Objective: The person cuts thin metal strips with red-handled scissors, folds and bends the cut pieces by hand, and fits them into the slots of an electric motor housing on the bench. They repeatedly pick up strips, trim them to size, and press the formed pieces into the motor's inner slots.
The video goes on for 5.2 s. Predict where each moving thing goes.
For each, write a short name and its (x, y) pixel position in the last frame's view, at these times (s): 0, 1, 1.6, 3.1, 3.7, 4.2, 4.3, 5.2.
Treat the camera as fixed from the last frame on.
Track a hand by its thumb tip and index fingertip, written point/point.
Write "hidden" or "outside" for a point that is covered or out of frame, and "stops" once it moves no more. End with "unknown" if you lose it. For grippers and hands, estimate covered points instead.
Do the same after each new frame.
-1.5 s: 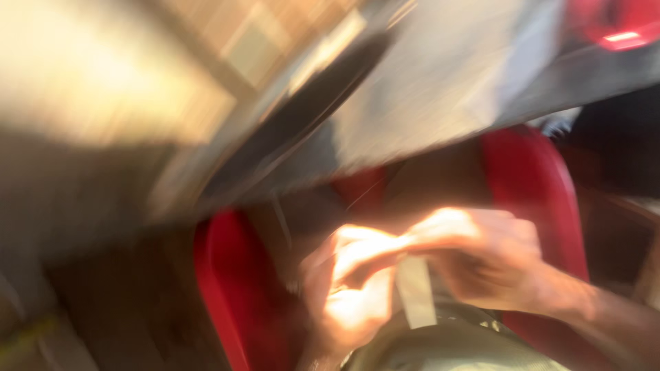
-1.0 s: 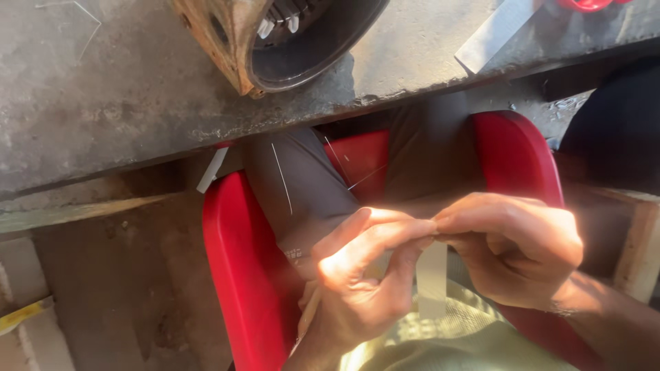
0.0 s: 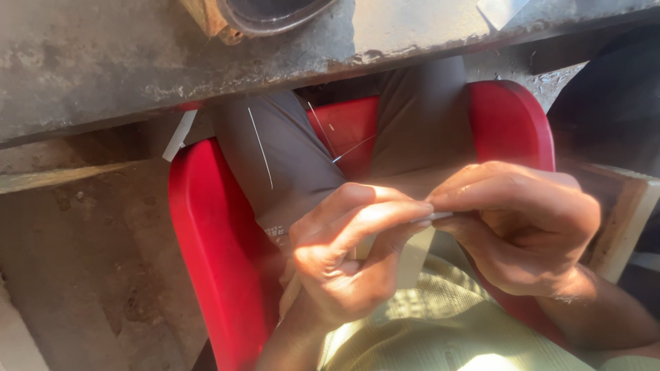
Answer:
white flat strip: (416, 253) (414, 240) (417, 241) (311, 203) (334, 217) (360, 222) stops
left hand: (418, 212)/(421, 205) (412, 208)/(412, 204) (426, 212)/(420, 194) (301, 167)/(302, 157) (307, 206)/(306, 197) (333, 208)/(331, 201) (336, 214)/(333, 206) (354, 213)/(348, 203)
right hand: (439, 211)/(445, 195) (436, 199)/(442, 191) (442, 194)/(447, 188) (322, 203)/(322, 199) (344, 217)/(359, 208) (379, 218)/(384, 204) (375, 222)/(376, 205) (379, 230)/(379, 211)

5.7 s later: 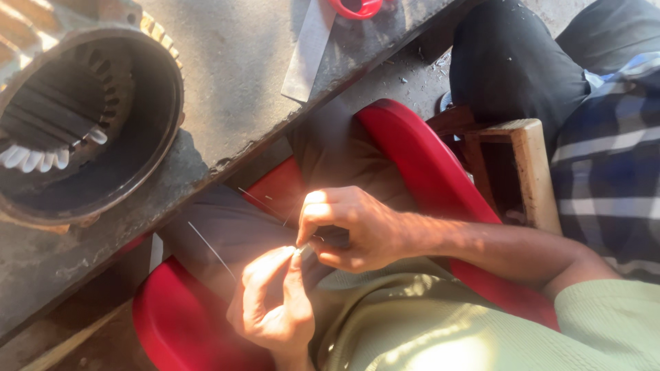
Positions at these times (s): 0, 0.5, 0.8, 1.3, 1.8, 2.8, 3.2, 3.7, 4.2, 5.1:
white flat strip: (306, 253) (305, 249) (300, 249) (283, 255) (274, 233) (321, 246) (324, 252) (333, 258) (322, 263) (327, 276)
left hand: (292, 252)/(286, 251) (295, 252)/(290, 245) (290, 254)/(287, 245) (256, 257)/(248, 250) (239, 260)/(230, 252) (293, 234)/(286, 221) (299, 232)/(293, 226) (304, 232)/(297, 224) (297, 235)/(288, 227) (297, 247)/(291, 241)
right hand: (317, 249)/(306, 240) (317, 252)/(312, 238) (316, 255)/(312, 241) (298, 261)/(297, 246) (303, 233)/(302, 224) (310, 227)/(309, 211) (312, 229)/(300, 215) (320, 226)/(315, 222) (305, 233)/(297, 226) (310, 237)/(301, 236)

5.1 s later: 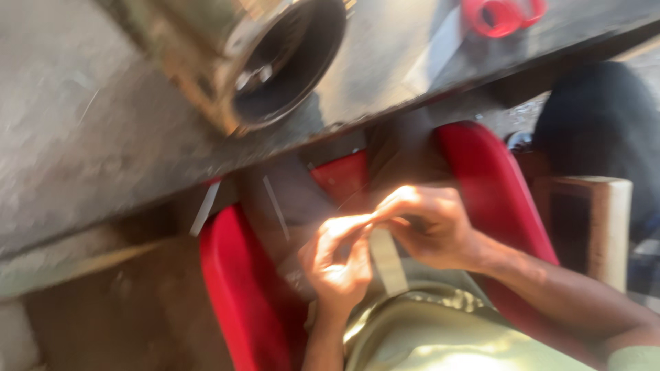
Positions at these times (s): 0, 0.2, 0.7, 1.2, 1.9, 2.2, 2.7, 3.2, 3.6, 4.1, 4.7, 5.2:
left hand: (367, 226)/(365, 218) (370, 228)/(366, 218) (372, 228)/(366, 223) (373, 235)/(364, 225) (373, 240)/(369, 231) (375, 238)/(370, 231) (378, 240)/(370, 235) (386, 245)/(375, 232) (379, 236)/(374, 230) (380, 238)/(370, 229) (383, 236)/(374, 227) (383, 229)/(376, 221)
right hand: (381, 221)/(377, 216) (384, 222)/(380, 217) (385, 223)/(382, 219) (386, 228)/(381, 222) (388, 233)/(386, 226) (387, 227)/(388, 226) (393, 240)/(388, 225) (400, 227)/(392, 226) (395, 224)/(392, 223) (396, 234)/(389, 221) (400, 226)/(392, 219) (397, 223)/(396, 218)

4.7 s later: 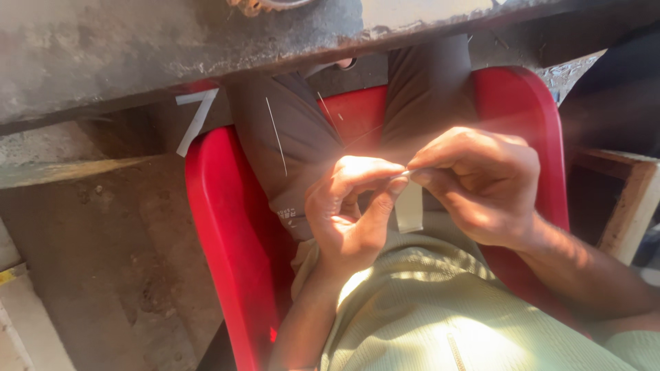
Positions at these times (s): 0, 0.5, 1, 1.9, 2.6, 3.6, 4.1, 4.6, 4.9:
white flat strip: (409, 204) (412, 207) (407, 201) (434, 94) outside outside (379, 9) (372, 21) (371, 21)
left hand: (402, 183)/(396, 171) (405, 175)/(400, 165) (401, 178)/(394, 169) (413, 97)/(418, 93) (447, 12)/outside (446, 41)/outside (437, 24)/outside (435, 17)/outside (440, 25)/outside
right hand: (423, 175)/(418, 165) (420, 171)/(421, 164) (419, 178)/(418, 163) (505, 56)/(525, 17) outside (510, 16)/outside outside outside outside

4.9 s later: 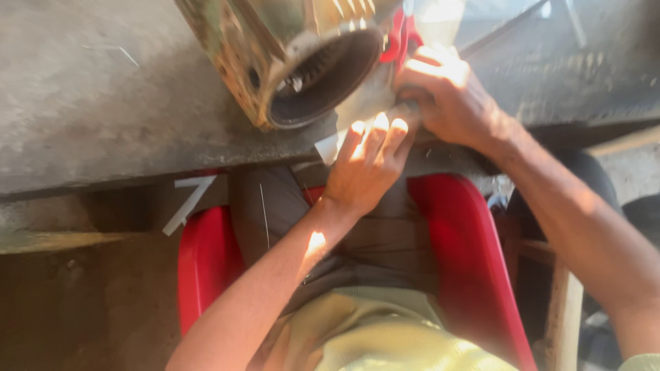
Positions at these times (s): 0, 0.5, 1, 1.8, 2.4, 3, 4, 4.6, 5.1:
white flat strip: (345, 139) (345, 137) (352, 133) (358, 129) (348, 128) (374, 104) (374, 123) (352, 113) (353, 114)
long steel ruler: (495, 35) (470, 43) (467, 52) (497, 61) (501, 36) (510, 29) stops
left hand: (393, 145)/(400, 124) (390, 150)/(398, 130) (387, 142)/(399, 121) (390, 142)/(396, 123) (404, 162)/(407, 146) (380, 166)/(401, 155) (335, 162)/(357, 140) (406, 149)/(405, 102) (386, 140)/(401, 102)
right hand: (412, 95)/(405, 91) (413, 101)/(407, 98) (410, 103)/(408, 103) (432, 120)/(425, 117) (424, 98)/(424, 89) (430, 87)/(431, 79) (428, 90)/(428, 79) (429, 91)/(428, 80) (423, 96)/(424, 86)

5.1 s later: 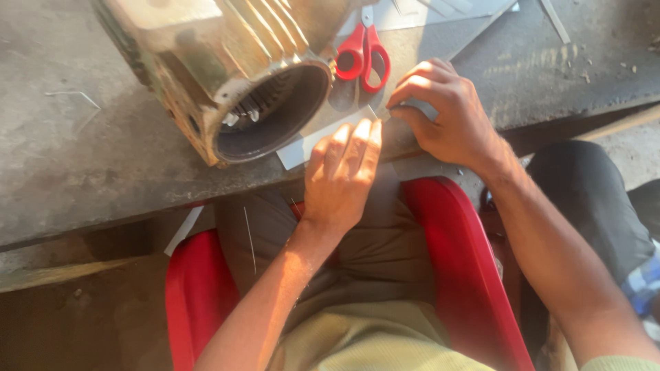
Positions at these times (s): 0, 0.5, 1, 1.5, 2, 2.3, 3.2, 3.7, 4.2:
white flat strip: (326, 136) (326, 133) (323, 136) (302, 156) (301, 144) (301, 143) (307, 144) stops
long steel ruler: (472, 38) (475, 35) (475, 37) (481, 41) (482, 30) (474, 29) (391, 111) (458, 60) (452, 44)
right hand: (396, 111)/(395, 102) (395, 113)/(392, 102) (394, 112)/(389, 103) (400, 103)/(399, 94) (399, 97)/(396, 87) (394, 98)/(391, 89) (388, 100)/(383, 97) (397, 111)/(389, 107) (390, 104)/(386, 99)

